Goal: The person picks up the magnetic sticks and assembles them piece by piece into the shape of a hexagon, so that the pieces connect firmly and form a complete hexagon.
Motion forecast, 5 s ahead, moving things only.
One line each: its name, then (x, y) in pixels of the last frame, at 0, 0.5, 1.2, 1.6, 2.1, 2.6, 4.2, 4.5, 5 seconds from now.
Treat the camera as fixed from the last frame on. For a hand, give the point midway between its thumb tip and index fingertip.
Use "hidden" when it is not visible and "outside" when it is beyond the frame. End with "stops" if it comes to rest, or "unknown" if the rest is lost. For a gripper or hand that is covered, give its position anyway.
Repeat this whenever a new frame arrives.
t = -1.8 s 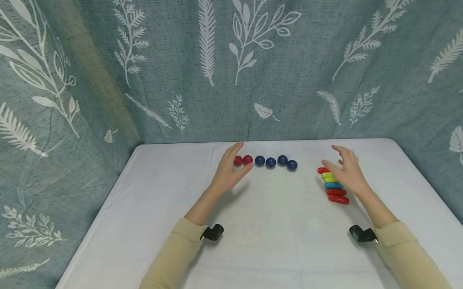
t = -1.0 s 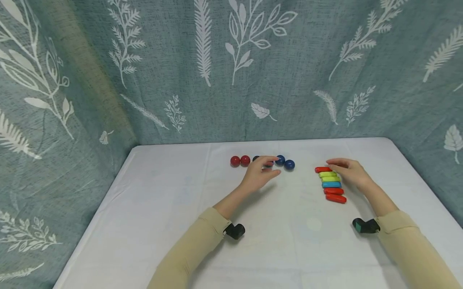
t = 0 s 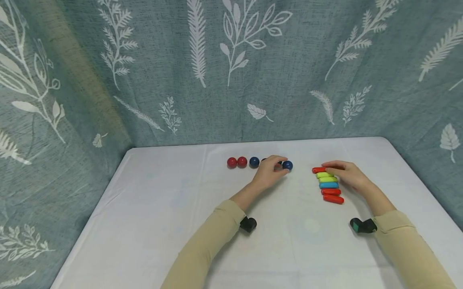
dark blue magnetic ball: (287, 165) (290, 167) (293, 177) (286, 182) (273, 194) (253, 209) (233, 229) stops
red magnetic stick: (320, 170) (320, 170) (320, 170) (320, 170) (320, 170) (320, 170) (311, 168) (302, 172) (291, 180)
left hand: (277, 164) (282, 166) (285, 175) (278, 181) (265, 192) (246, 207) (226, 225) stops
right hand: (311, 166) (312, 166) (311, 166) (311, 166) (311, 166) (311, 167) (301, 168) (294, 171) (282, 178)

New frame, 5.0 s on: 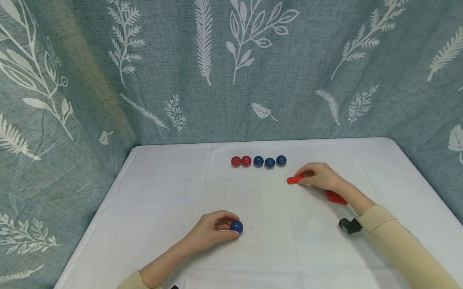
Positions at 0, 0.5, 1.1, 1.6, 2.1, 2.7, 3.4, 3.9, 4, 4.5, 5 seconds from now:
dark blue magnetic ball: (281, 161) (281, 161) (281, 161) (281, 161) (281, 161) (281, 161) (282, 166) (274, 184) (272, 188) (266, 205) (264, 209)
red magnetic stick: (295, 179) (280, 193) (259, 212) (251, 218) stops
right hand: (286, 177) (272, 191) (251, 210) (243, 214) (249, 199) (272, 160) (271, 164) (262, 182) (260, 187) (254, 204) (252, 208)

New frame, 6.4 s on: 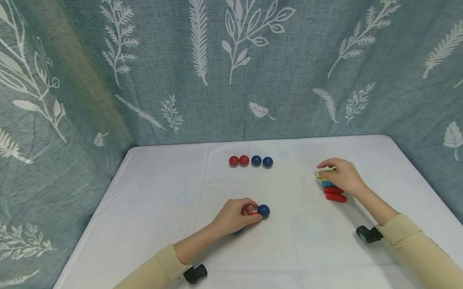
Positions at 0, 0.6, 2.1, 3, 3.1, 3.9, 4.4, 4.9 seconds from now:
dark blue magnetic ball: (263, 211) (264, 212) (257, 213) (252, 211) (252, 211) (245, 211) stops
dark blue magnetic ball: (268, 162) (268, 162) (268, 162) (267, 163) (268, 163) (274, 192) (273, 203) (271, 203)
yellow-green magnetic stick: (324, 174) (317, 174) (271, 207) (266, 210) (266, 210) (260, 210) stops
right hand: (305, 170) (302, 174) (258, 207) (256, 162) (256, 163) (262, 191) (261, 202) (261, 202)

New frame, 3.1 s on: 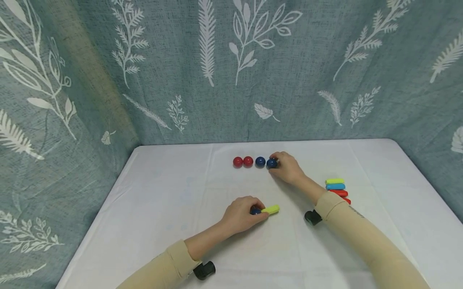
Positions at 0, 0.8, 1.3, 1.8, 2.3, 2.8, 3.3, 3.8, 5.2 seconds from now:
dark blue magnetic ball: (255, 211) (249, 211) (248, 211) (251, 210) hidden hidden hidden hidden (230, 214)
dark blue magnetic ball: (272, 164) (278, 193) (277, 204) (275, 204) (276, 205) (275, 206) (273, 205) (272, 206) (263, 206)
yellow-green magnetic stick: (271, 210) (264, 210) (263, 209) (262, 209) (265, 208) (263, 208) (262, 208) (260, 208) hidden
yellow-green magnetic stick: (335, 181) (335, 181) (335, 181) (335, 181) (335, 181) (334, 180) (327, 176) (292, 199) (278, 206)
left hand: (256, 210) (251, 210) (250, 210) (255, 205) (265, 203) stops
right hand: (260, 164) (266, 192) (265, 202) (265, 203) (282, 194) (319, 178) (310, 176) (277, 198) (260, 171)

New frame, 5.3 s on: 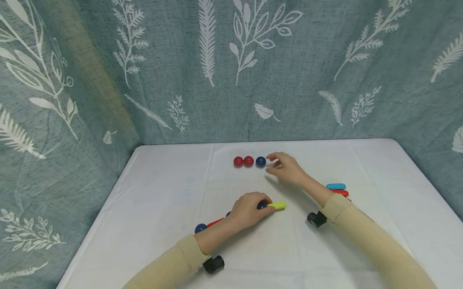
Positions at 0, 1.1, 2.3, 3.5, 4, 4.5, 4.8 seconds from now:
dark blue magnetic ball: (201, 230) (200, 229) (197, 231) (191, 232) (188, 232) (186, 232) (184, 232)
dark blue magnetic ball: (229, 214) (228, 214) (224, 215) (222, 218) (219, 218) (217, 218) (215, 219)
dark blue magnetic ball: (260, 161) (275, 177) (286, 201) (281, 203) (278, 202) (277, 203) (274, 203)
red magnetic stick: (215, 222) (214, 223) (210, 224) (207, 224) (204, 225) (202, 225) (200, 225)
yellow-green magnetic stick: (277, 206) (277, 205) (271, 205) (270, 204) (266, 204) stops
light blue magnetic stick: (336, 186) (336, 186) (336, 186) (334, 185) (302, 194) (291, 201) (289, 201)
right hand: (257, 164) (264, 176) (275, 201) (323, 184) (292, 192) (280, 199) (279, 199)

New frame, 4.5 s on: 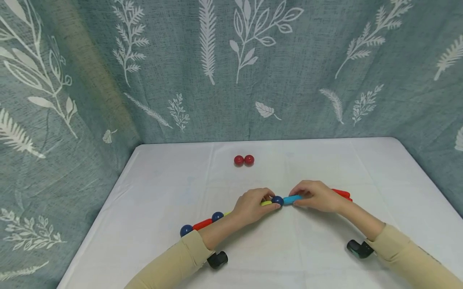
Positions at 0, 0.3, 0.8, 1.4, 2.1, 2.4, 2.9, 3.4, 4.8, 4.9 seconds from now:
dark blue magnetic ball: (187, 231) (185, 232) (178, 232) (167, 236) (167, 236) (167, 238) (168, 237) (170, 233) (241, 253) (240, 254)
dark blue magnetic ball: (218, 218) (216, 218) (210, 219) (199, 221) (199, 221) (200, 221) (201, 221) hidden (236, 218) (236, 218)
dark blue magnetic ball: hidden hidden (237, 207) (226, 209) (226, 208) (226, 208) (227, 207) (234, 202) (251, 193) (250, 194)
dark blue magnetic ball: (278, 201) (275, 202) (271, 201) (258, 200) (258, 200) (259, 199) (260, 197) (261, 197) (266, 174) (265, 174)
red magnetic stick: (203, 224) (201, 224) (195, 226) (183, 229) (183, 229) (183, 230) (184, 230) hidden (238, 237) (238, 239)
yellow-green magnetic stick: (228, 214) (227, 213) (224, 214) (213, 215) (213, 216) (213, 216) (214, 215) hidden (244, 205) (243, 206)
yellow-green magnetic stick: (265, 203) (265, 204) hidden hidden hidden hidden hidden (247, 202) (259, 183) (258, 184)
light blue magnetic stick: (292, 200) (291, 200) (286, 201) (273, 200) (273, 200) (274, 198) (274, 196) (275, 193) (281, 175) (279, 176)
red magnetic ball: (250, 160) (250, 160) (250, 160) (250, 160) (262, 170) (284, 183) (288, 191) (288, 188) (294, 175) (292, 176)
left hand: (267, 200) (268, 197) (270, 201) (258, 199) (258, 198) (258, 197) (259, 196) (238, 199) (228, 232) (232, 237)
right hand: (282, 198) (280, 198) (274, 197) (243, 160) (251, 169) (271, 182) (273, 192) (269, 191) (273, 176) (272, 176)

